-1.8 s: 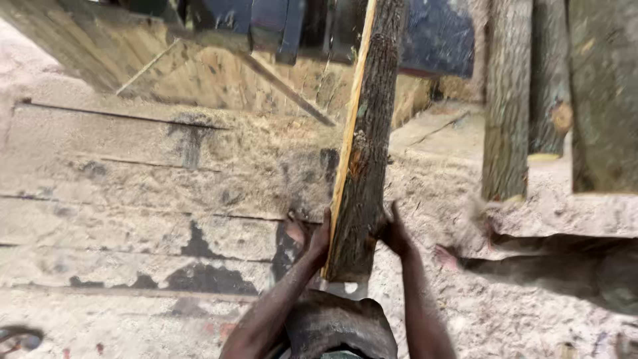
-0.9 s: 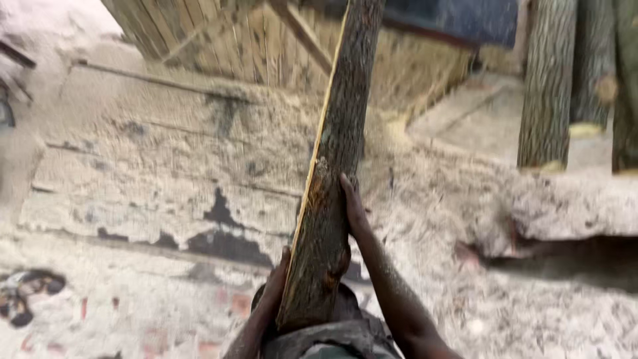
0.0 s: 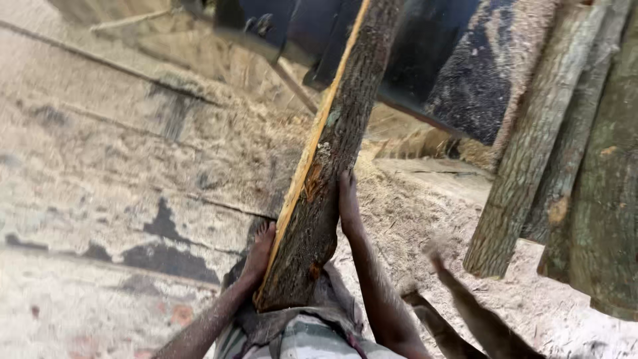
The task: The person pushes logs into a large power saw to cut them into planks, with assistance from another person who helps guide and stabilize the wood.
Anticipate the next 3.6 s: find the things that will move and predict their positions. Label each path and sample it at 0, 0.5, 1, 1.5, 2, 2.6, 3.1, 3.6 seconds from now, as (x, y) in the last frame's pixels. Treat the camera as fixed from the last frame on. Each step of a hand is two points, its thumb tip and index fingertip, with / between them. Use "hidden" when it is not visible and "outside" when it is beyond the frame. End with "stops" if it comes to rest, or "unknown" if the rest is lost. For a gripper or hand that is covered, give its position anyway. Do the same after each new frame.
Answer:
bark-covered log with a sawn side: (334, 135) (336, 34) outside outside outside outside outside outside
left hand: (269, 229)/(273, 228) (266, 153)/(275, 180) (316, 86)/(293, 50) outside outside outside (226, 77)/(226, 88) (286, 116)/(282, 125)
right hand: (342, 180)/(349, 173) (316, 141)/(326, 136) (338, 47)/(348, 49) outside (427, 88)/(408, 94) (388, 140)/(378, 141) (297, 79)/(298, 81) (357, 42)/(390, 40)

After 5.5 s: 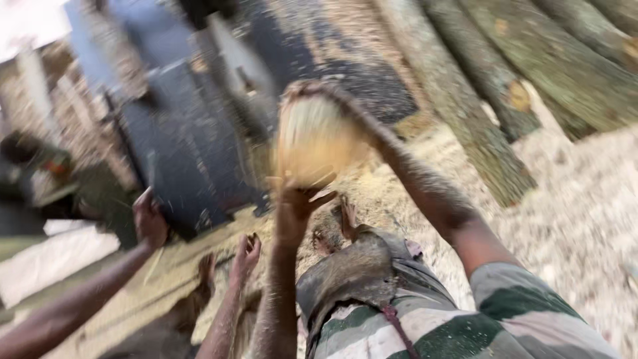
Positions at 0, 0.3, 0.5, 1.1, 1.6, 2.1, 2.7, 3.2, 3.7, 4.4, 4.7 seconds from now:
short knotty log: (314, 135) (313, 149) (332, 168) (338, 150) (315, 106) (284, 67) (275, 59) (305, 62) (338, 65) (300, 135) (286, 114)
left hand: (270, 244)/(271, 221) (328, 215)/(331, 214) (361, 246)/(351, 240) (388, 251)/(349, 224) (362, 207)/(329, 182) (315, 134)/(292, 104) (324, 181)/(314, 176) (298, 214)/(293, 217) (321, 211)/(313, 213) (343, 246)/(339, 241) (326, 215)/(323, 214)
right hand: (316, 123)/(313, 103) (339, 178)/(331, 156) (351, 210)/(352, 187) (365, 206)/(368, 179) (343, 166)/(344, 140) (301, 92)/(300, 66) (305, 90)/(287, 72) (315, 67)/(311, 56) (336, 82)/(349, 55) (315, 187)/(318, 159) (294, 153)/(300, 128)

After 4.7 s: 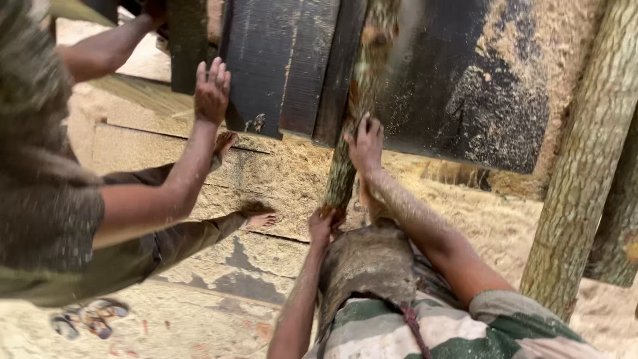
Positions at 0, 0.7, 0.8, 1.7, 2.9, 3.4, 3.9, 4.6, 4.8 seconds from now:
short knotty log: (363, 90) (345, 43) (343, 27) hidden hidden hidden hidden hidden hidden
long straight log with furrowed grey-green bark: (588, 160) (588, 160) (588, 160) (588, 160) outside (501, 198) (468, 166) (412, 219) (392, 267)
left hand: (333, 209)/(331, 204) (322, 122)/(329, 127) (324, 132)/(331, 137) (309, 233)/(305, 243) (475, 301)/(463, 287) (416, 269)/(388, 236) (425, 264)/(405, 225) (368, 279)/(368, 255) (372, 317)/(361, 302)
right hand: (344, 134)/(367, 113) (378, 158)/(392, 134) (377, 157)/(389, 133) (561, 248)/(583, 252) (484, 306)/(479, 321) (435, 254)/(452, 233) (429, 232)/(436, 212) (375, 245)/(378, 236) (377, 278)/(378, 266)

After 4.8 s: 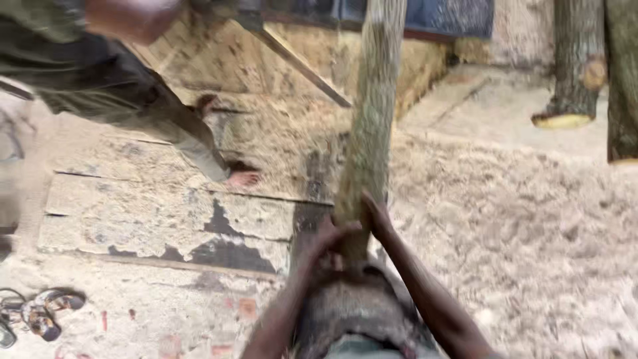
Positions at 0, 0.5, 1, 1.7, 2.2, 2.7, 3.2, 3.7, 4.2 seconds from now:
long straight log with furrowed grey-green bark: (372, 120) (353, 151) (351, 143) (369, 138) (379, 116) (378, 63) outside outside outside
left hand: (358, 225)/(348, 218) (351, 286)/(330, 259) (348, 280)/(320, 238) (357, 273)/(325, 233) (353, 255)/(333, 225) (359, 214)/(338, 186) (367, 168)/(338, 143) (384, 102)/(354, 92) (383, 61)/(338, 47)
right hand: (361, 192)/(362, 185) (351, 248)/(356, 237) (341, 239)/(375, 218) (349, 232)/(383, 208) (348, 213)/(384, 192) (354, 172)/(387, 150) (360, 119)/(394, 98) (377, 42)/(410, 19) outside

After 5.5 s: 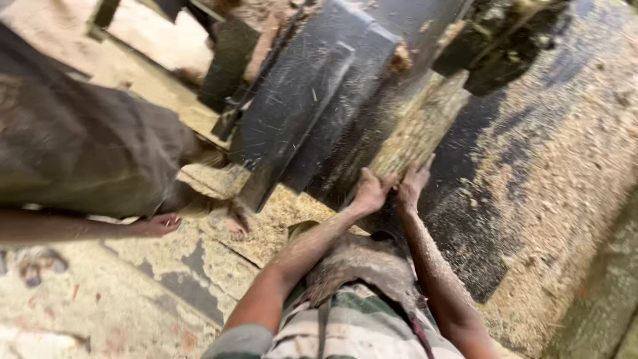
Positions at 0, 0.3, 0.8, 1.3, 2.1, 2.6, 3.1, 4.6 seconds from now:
long straight log with furrowed grey-green bark: (424, 120) (435, 126) (449, 143) (467, 124) (490, 117) (490, 117) (411, 242) (313, 339)
left hand: (396, 176)/(366, 168) (406, 168)/(374, 155) (341, 234)/(339, 228) (247, 294)/(247, 306) (233, 257)/(225, 253) (224, 287)/(219, 283) (298, 296)/(294, 274) outside
right hand: (415, 157)/(431, 145) (432, 152)/(450, 147) (457, 151)/(476, 150) (508, 116)/(515, 117) (454, 261)/(454, 253) (440, 289)/(439, 281) (385, 286)/(396, 278) outside

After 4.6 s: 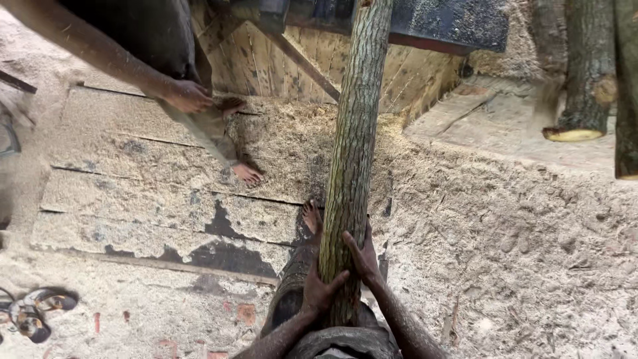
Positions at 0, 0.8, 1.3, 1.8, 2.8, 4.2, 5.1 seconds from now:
long straight log with furrowed grey-green bark: (356, 150) (363, 102) (392, 41) outside outside hidden outside
long dark guide bar: (273, 14) (273, 14) (273, 14) (273, 14) (273, 14) (294, 2) outside
left hand: (347, 276)/(327, 258) (359, 229)/(333, 202) (392, 157)/(352, 139) (403, 91)/(348, 77) outside (314, 86)/(278, 91) (314, 133)/(293, 128)
right hand: (345, 238)/(366, 220) (354, 184)/(376, 164) (386, 112)/(407, 98) (388, 42)/(414, 22) outside outside outside

